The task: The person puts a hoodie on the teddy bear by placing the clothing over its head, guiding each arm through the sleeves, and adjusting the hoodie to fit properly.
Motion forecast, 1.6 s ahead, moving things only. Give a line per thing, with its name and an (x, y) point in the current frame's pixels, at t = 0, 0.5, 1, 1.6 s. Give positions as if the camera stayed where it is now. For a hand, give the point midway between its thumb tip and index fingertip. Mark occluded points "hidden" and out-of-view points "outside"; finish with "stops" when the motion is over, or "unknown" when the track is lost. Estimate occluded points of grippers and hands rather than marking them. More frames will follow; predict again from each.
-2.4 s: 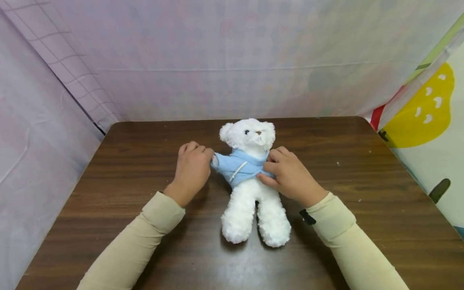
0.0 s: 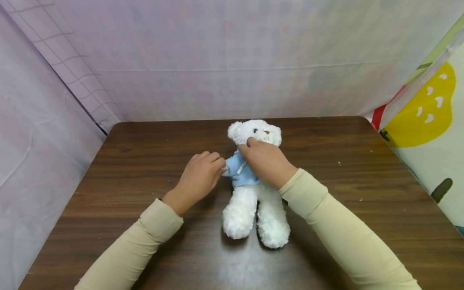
white teddy bear: (254, 181) (248, 182) (243, 182) hidden
left hand: (230, 169) (223, 168) (218, 174) unknown
right hand: (251, 153) (254, 148) (276, 165) unknown

